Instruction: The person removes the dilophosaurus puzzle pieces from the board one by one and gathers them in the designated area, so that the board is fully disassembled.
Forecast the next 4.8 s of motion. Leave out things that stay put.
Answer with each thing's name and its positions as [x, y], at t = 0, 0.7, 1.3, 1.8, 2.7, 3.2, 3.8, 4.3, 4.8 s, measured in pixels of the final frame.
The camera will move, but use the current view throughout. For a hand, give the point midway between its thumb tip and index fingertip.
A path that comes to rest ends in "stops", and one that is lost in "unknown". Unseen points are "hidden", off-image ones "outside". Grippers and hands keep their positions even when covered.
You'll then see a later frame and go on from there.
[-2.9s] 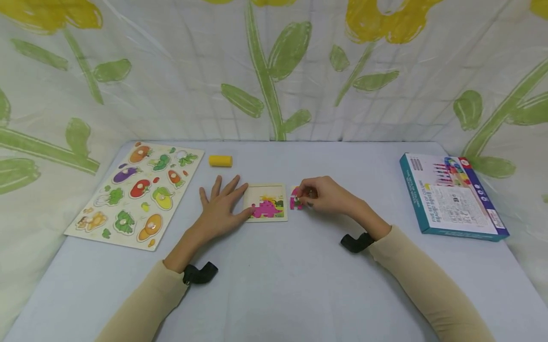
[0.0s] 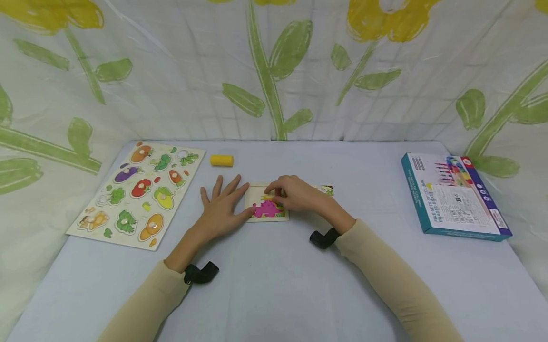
pink and yellow jigsaw piece: [267, 202] [267, 203] [267, 202] [269, 199] [285, 201] [308, 203] [315, 205] stops
right hand: [265, 198] [265, 197] [265, 196] [263, 194] [284, 192] [308, 196] stops

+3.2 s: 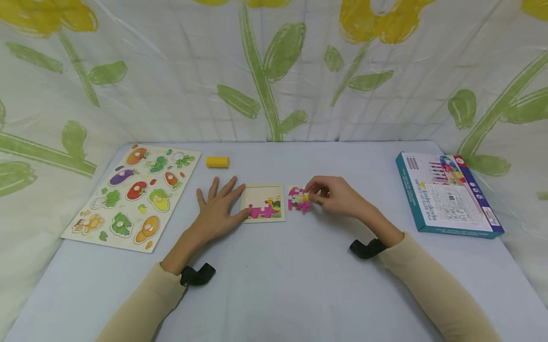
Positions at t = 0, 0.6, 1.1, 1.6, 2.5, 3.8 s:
right hand: [304, 197] [310, 199] [308, 199] [307, 200] [307, 200] [273, 202]

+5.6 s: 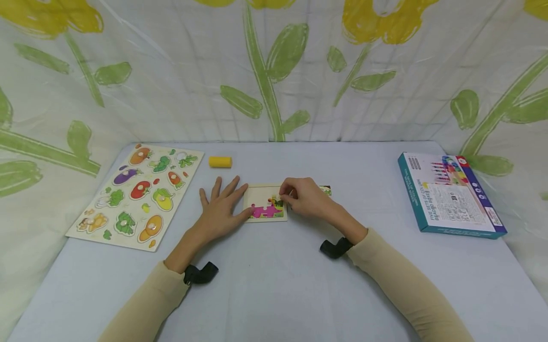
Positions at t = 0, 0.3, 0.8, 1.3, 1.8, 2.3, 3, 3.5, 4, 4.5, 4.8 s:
yellow and green jigsaw piece with pink tail: [277, 202] [277, 202] [277, 202] [277, 202] [276, 202] [278, 200] [319, 202] [330, 205] stops
right hand: [277, 198] [276, 198] [276, 199] [277, 199] [276, 197] [279, 196] [316, 199] [332, 202] stops

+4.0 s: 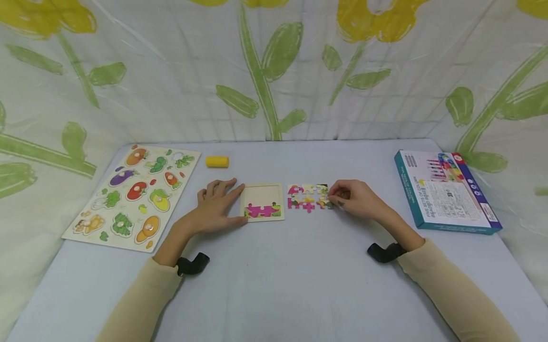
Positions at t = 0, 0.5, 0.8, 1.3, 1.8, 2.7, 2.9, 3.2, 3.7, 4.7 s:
right hand: [326, 200] [325, 199] [325, 200] [324, 200] [317, 196] [258, 206] [254, 207] [251, 208] stops

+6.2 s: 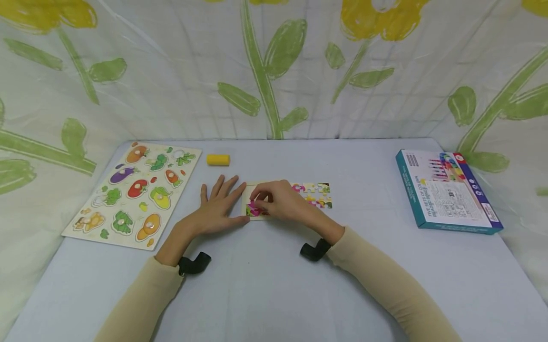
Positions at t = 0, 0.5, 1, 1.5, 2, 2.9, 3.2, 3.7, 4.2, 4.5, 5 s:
pink and green corner jigsaw piece: [253, 209] [273, 206] [292, 212] [297, 215] stops
right hand: [250, 203] [269, 202] [289, 207] [293, 210] [293, 210] [291, 210] [292, 210] [293, 209] [283, 208] [271, 209] [267, 209]

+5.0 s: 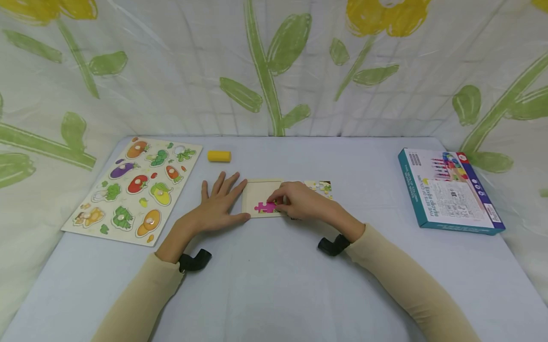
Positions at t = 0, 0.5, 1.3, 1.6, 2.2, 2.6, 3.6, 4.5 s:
magenta jigsaw piece with dinosaur legs: [266, 207] [266, 208] [266, 207] [266, 207] [265, 207] [265, 205] [303, 205] [313, 215]
right hand: [269, 207] [269, 208] [269, 208] [267, 207] [265, 206] [267, 204] [303, 204] [315, 214]

